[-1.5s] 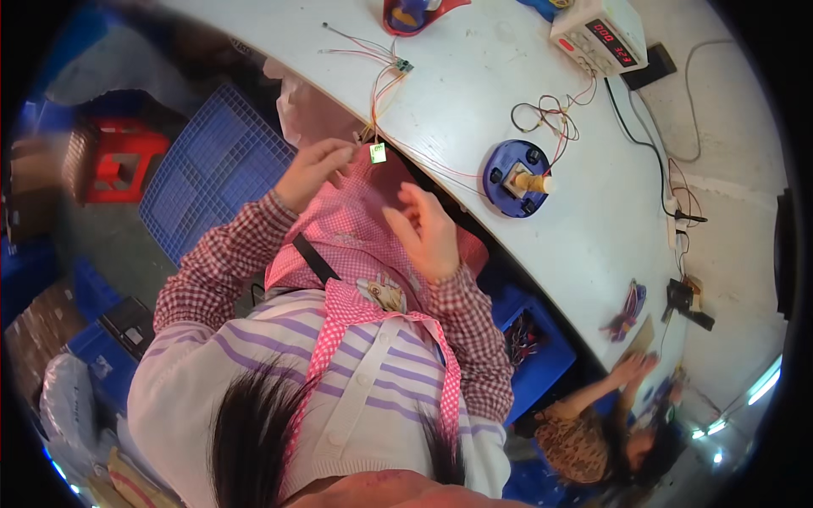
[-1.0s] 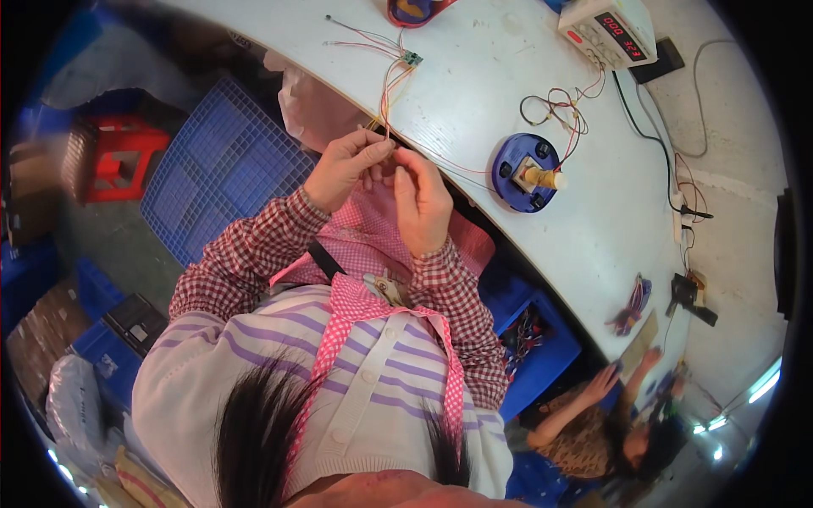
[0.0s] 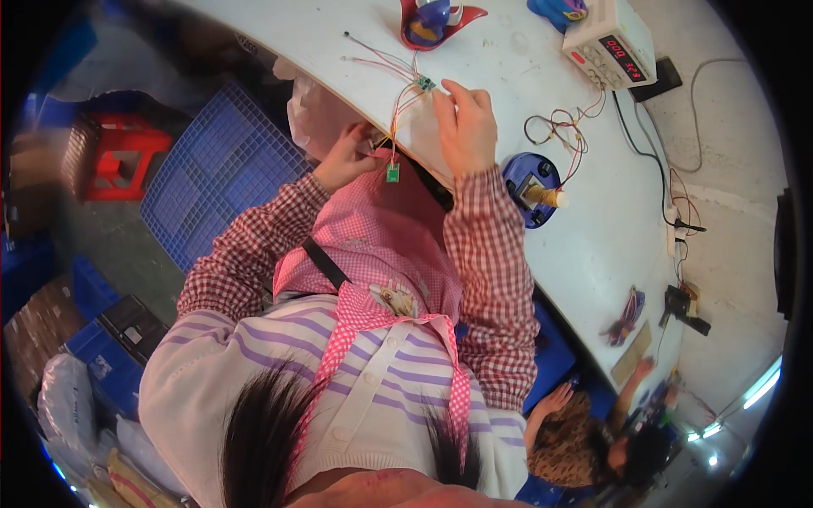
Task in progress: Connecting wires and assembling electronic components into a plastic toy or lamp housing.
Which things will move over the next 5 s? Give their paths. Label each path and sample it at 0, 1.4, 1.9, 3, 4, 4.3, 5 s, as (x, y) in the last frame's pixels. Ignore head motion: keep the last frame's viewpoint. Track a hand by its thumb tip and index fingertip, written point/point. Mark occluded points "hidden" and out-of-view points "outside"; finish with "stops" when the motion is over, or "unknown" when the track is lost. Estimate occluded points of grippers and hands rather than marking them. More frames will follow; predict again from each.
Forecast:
left hand: (375, 152)/(371, 120) (367, 173)/(376, 162) (380, 172)/(387, 162) (389, 170)/(391, 170) (385, 169)/(387, 172) (385, 169)/(386, 172) (382, 166)/(379, 134)
right hand: (439, 101)/(444, 91) (449, 107)/(452, 105) (390, 193)/(397, 179) (402, 195)/(408, 185) (397, 197)/(400, 186) (397, 196)/(401, 184) (400, 260)/(397, 236)

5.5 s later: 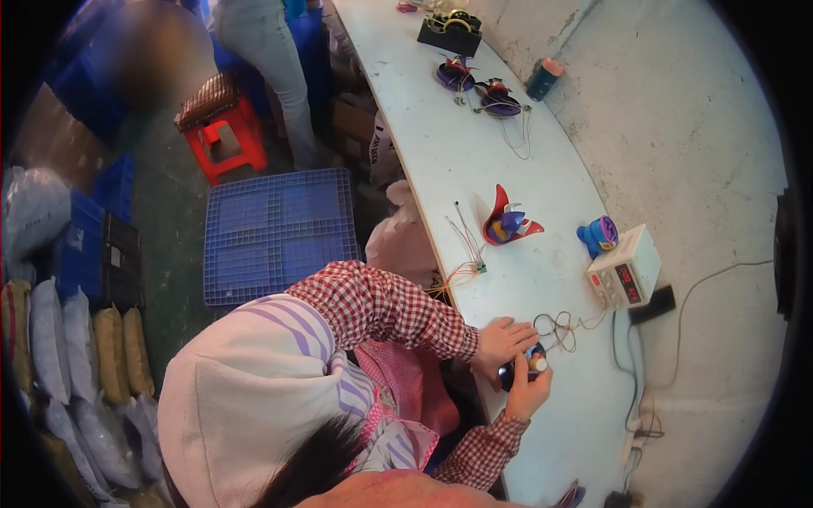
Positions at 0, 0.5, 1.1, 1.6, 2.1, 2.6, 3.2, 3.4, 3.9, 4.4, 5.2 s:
purple horned toy head with red collar: (506, 224) (506, 224) (508, 223) (525, 259) (528, 348) (510, 229) (452, 78) (483, 93) stops
round purple plastic base: (518, 368) (518, 365) (518, 362) (518, 362) (511, 365) (506, 261) (442, 77) (468, 88) stops
wire harness with small circuit boards: (469, 269) (469, 269) (482, 265) (515, 299) (470, 366) (486, 270) hidden hidden hidden hidden hidden
wired test probe with wooden handle: (536, 364) (558, 392) (552, 399) stops
purple horned toy head with red collar: outside outside outside outside outside outside outside outside (544, 507) (522, 505) (513, 505)
wire harness with small circuit boards: hidden hidden hidden hidden hidden hidden (590, 490) (590, 490) (566, 487) (536, 481) (559, 493)
left hand: (490, 386)/(537, 336) (495, 381)/(535, 335) (498, 240)/(492, 210) (506, 265)/(518, 248) (504, 357)/(520, 326) (498, 253)/(507, 220) (437, 69)/(410, 65) (435, 138)/(439, 123) (413, 349)/(430, 346) (484, 502)/(521, 506) (495, 500)/outside
right hand: (521, 359)/(536, 357) (558, 386)/(562, 388) (473, 266)/(482, 266) (505, 308)/(508, 305) (524, 373)/(539, 368) (515, 329)/(531, 318) (494, 334)/(509, 334) (547, 431)/(566, 433) (583, 490)/(576, 500) (575, 480)/(573, 483) outside/(519, 504)

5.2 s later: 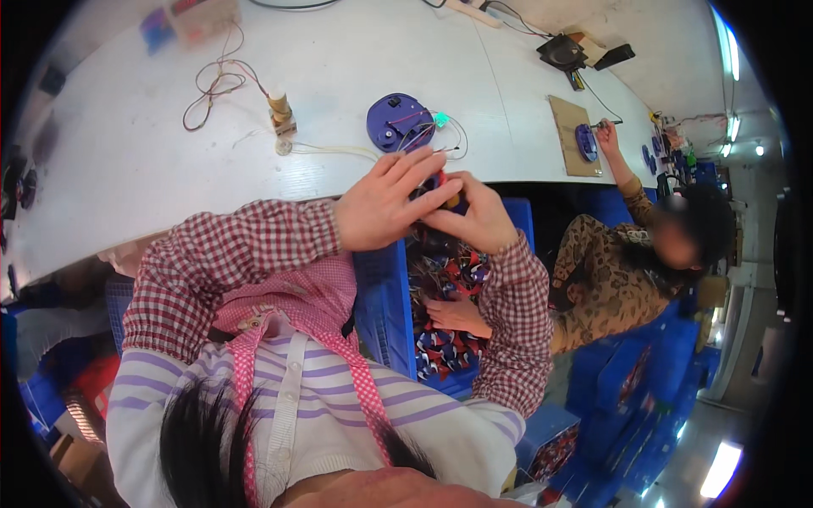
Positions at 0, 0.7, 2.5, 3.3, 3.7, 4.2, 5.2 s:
purple horned toy head with red collar: (441, 193) (339, 189) (153, 277) (61, 265) (96, 163) (109, 145) (106, 157)
round purple plastic base: (399, 123) (399, 123) (385, 159) (213, 153) (233, 159) (226, 159) (226, 159)
wire harness with small circuit boards: (432, 133) (345, 149) (166, 202) (96, 266) (120, 225) (132, 189) (124, 198)
left hand: (414, 219)/(450, 177) (338, 200)/(323, 157) (184, 304)/(146, 230) (68, 276)/(68, 250) (119, 169)/(111, 162) (110, 157)/(106, 150) (95, 173)/(100, 162)
right hand: (433, 220)/(442, 185) (455, 191)/(450, 175) (425, 141)/(420, 136) (221, 184)/(210, 155) (216, 193)/(210, 174) (314, 157)/(312, 142) (463, 124)/(464, 121)

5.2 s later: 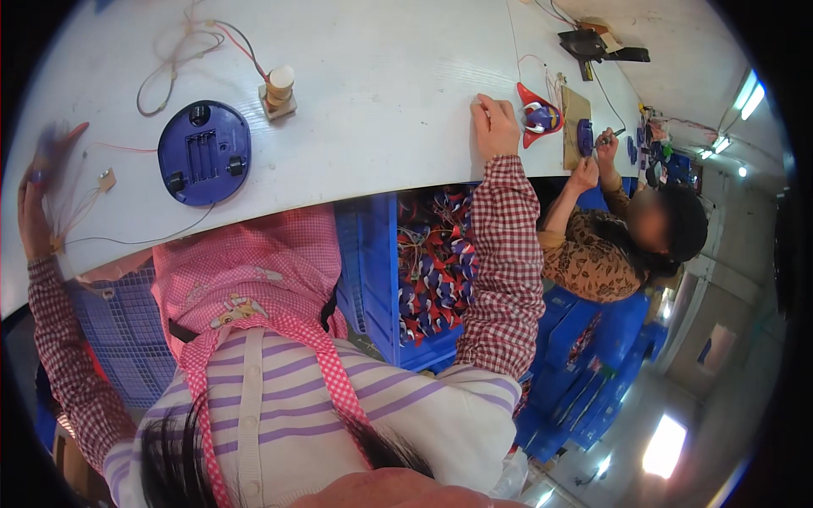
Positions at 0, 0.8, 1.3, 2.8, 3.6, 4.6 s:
wired test probe with wooden handle: (278, 93) (278, 93) (278, 93) (278, 93) (248, 95) hidden
purple horned toy head with red collar: (50, 152) (50, 152) (48, 158) (44, 169) (15, 235) (15, 235)
round purple plastic base: (205, 154) (205, 154) (205, 154) (205, 154) (205, 154) (186, 164)
left hand: (40, 177)/(44, 158) (45, 172)/(51, 150) (47, 174)/(55, 153) (67, 177)/(57, 134) (139, 174)/(126, 153) (182, 155)/(177, 140)
right hand: (478, 108)/(480, 104) (482, 104)/(473, 99) (564, 89)/(560, 87) (289, 200)/(286, 189) (250, 90)/(254, 77) unknown

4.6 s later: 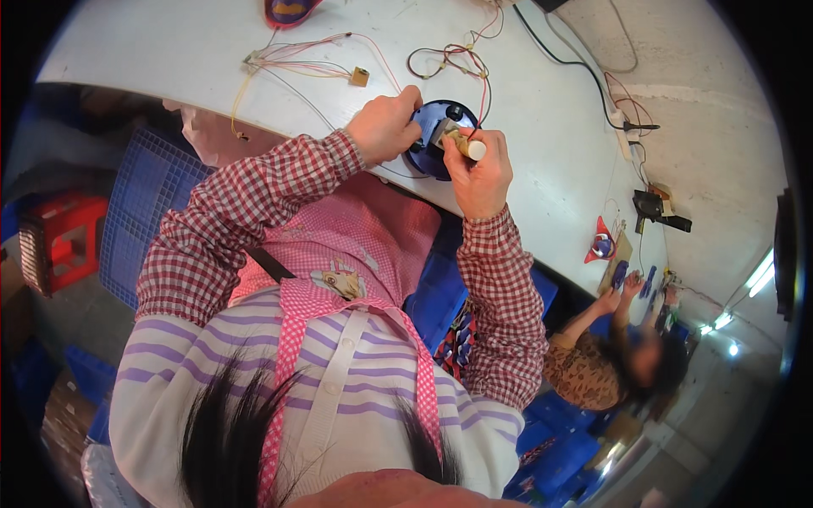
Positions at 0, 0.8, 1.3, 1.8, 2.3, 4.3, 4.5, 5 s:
left hand: (412, 125)/(412, 111) (410, 122)/(412, 106) (412, 122)/(412, 106) (360, 76)/(355, 61) (332, 104)/(345, 102) (268, 57)/(268, 50) (246, 73)/(246, 65) (257, 156)/(256, 142)

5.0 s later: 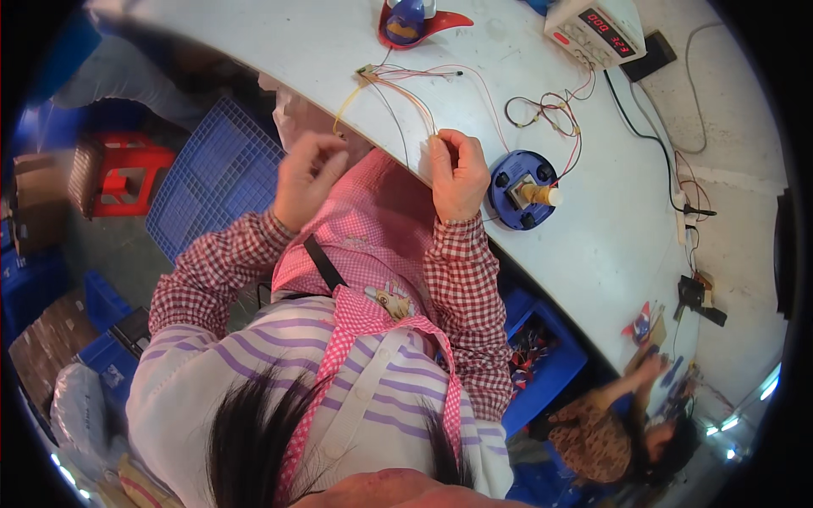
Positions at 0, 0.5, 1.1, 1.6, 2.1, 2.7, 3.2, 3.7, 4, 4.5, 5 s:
wire harness with small circuit boards: (393, 85) (397, 82) (388, 89) (390, 89) (404, 92) (405, 95) (406, 94) (407, 93) (393, 94) stops
left hand: (348, 158)/(350, 144) (389, 109)/(392, 96) (420, 149)/(413, 165) (423, 155)/(418, 168) (395, 117)/(396, 107) (381, 80)/(375, 77) (385, 80)/(377, 79) (390, 81)/(380, 79) (327, 134)/(322, 107) (337, 172)/(344, 158) (341, 181)/(348, 170)
right hand: (436, 144)/(442, 135) (441, 147)/(449, 138) (433, 165)/(435, 153) (438, 165)/(437, 157) (444, 155)/(442, 152) (444, 152)/(439, 151) unknown

